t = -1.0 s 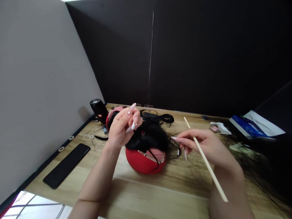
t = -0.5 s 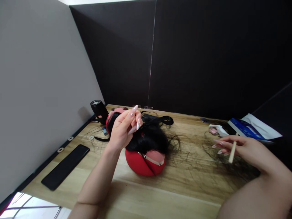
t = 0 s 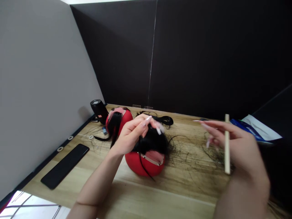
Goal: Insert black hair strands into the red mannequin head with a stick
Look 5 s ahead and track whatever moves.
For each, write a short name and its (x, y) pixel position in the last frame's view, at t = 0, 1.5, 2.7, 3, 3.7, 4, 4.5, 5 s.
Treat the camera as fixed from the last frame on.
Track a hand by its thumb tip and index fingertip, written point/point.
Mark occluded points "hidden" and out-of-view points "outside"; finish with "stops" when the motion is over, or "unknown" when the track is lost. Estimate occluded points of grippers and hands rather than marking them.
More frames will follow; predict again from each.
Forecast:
thin wooden stick: hidden (238, 138) (215, 168) (218, 150) (196, 157) (182, 152) (187, 146) (177, 142)
thin lock of black hair: (142, 163) (135, 159) (170, 151) (133, 180) (129, 177) (131, 174) (138, 177) (138, 175)
left hand: (147, 121)/(144, 138) (124, 111)/(122, 130) (124, 121)/(110, 142) (154, 154)/(134, 172) (154, 145)/(147, 153) (144, 130)/(138, 142) (150, 162)/(145, 168) (146, 160)/(142, 165)

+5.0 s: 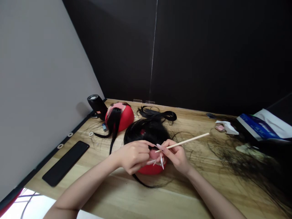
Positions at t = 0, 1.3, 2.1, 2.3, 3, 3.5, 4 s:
thin lock of black hair: (138, 179) (137, 178) (138, 179) (138, 179) (142, 183) (142, 184) (148, 187)
left hand: (148, 163)/(143, 168) (150, 162)/(144, 166) (150, 162)/(145, 166) (153, 158)/(150, 162) (150, 153)/(152, 154) (152, 154)/(153, 155) (154, 160)/(153, 159)
right hand: (160, 147)/(162, 152) (158, 147)/(161, 152) (161, 142)/(160, 149) (160, 143)/(161, 151) (161, 142)/(162, 150) stops

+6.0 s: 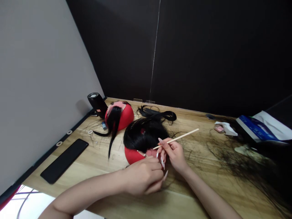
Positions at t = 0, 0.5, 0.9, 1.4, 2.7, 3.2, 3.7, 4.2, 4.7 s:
thin wooden stick: (176, 139) (174, 140) (173, 140) (191, 137) (247, 168) (257, 152) (213, 170) (207, 147) (183, 146)
thin lock of black hair: hidden hidden hidden (166, 183) (167, 165) (169, 172) (165, 185) (152, 176) (147, 174)
left hand: (164, 178)/(159, 184) (164, 182)/(160, 183) (163, 184)/(159, 182) (167, 189)/(159, 191) (154, 196)/(151, 207) (159, 200)/(151, 204) (166, 204)/(156, 198) (148, 169)/(145, 173) (147, 165)/(147, 168)
right hand: (160, 141)/(159, 146) (161, 141)/(159, 146) (162, 140)/(159, 146) (174, 138)/(170, 142) (205, 140)/(202, 139) (235, 137)/(236, 136) (181, 147)/(168, 145) (174, 139)/(172, 148) (160, 146)/(161, 151)

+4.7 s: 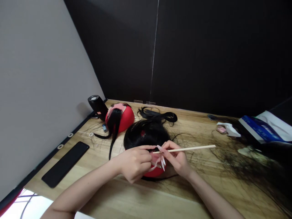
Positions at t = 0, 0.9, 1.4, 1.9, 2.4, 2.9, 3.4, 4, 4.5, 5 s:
thin wooden stick: (184, 150) (184, 147) (186, 146) (188, 144) (184, 144) (186, 147) (186, 149) (186, 149) (185, 147) (179, 138)
thin lock of black hair: (148, 179) (146, 170) (146, 169) (149, 171) (146, 169) stops
left hand: (148, 169)/(148, 172) (149, 156)/(144, 161) (148, 155)/(143, 161) (150, 166)/(146, 168) (146, 157)/(141, 164) stops
right hand: (161, 150)/(162, 154) (162, 144)/(159, 146) (166, 143)/(163, 145) (169, 141)/(166, 143) (160, 143)/(161, 147) (160, 144)/(161, 148) (160, 144)/(160, 148) (160, 145)/(161, 149) (160, 145)/(161, 148) (160, 139)/(161, 145)

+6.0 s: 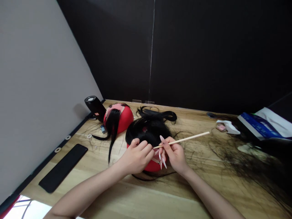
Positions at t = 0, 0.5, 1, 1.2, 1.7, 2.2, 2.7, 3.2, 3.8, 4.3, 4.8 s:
thin wooden stick: (181, 141) (178, 139) (178, 139) (177, 139) (177, 139) (177, 139) (178, 141) (177, 139) (175, 138) (177, 139) (178, 139)
thin lock of black hair: (146, 174) (156, 179) (166, 172) (167, 171) hidden hidden hidden hidden hidden hidden hidden
left hand: (150, 152)/(149, 155) (154, 165)/(151, 165) (158, 178)/(152, 181) (158, 177)/(153, 182) (159, 175)/(154, 180) (159, 177)/(155, 180) (159, 181)/(151, 185) stops

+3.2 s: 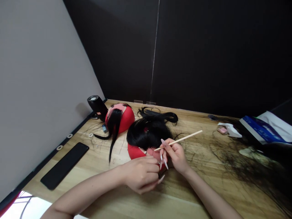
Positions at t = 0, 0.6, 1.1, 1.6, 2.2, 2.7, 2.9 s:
thin wooden stick: (178, 141) (177, 139) (178, 140) (179, 140) (187, 141) (181, 138) (183, 135)
right hand: (163, 142)/(161, 148) (161, 141)/(163, 148) (161, 142)/(164, 151) (162, 142)/(165, 150) (164, 142)/(165, 149) (164, 139)/(166, 147) (165, 136)/(167, 144)

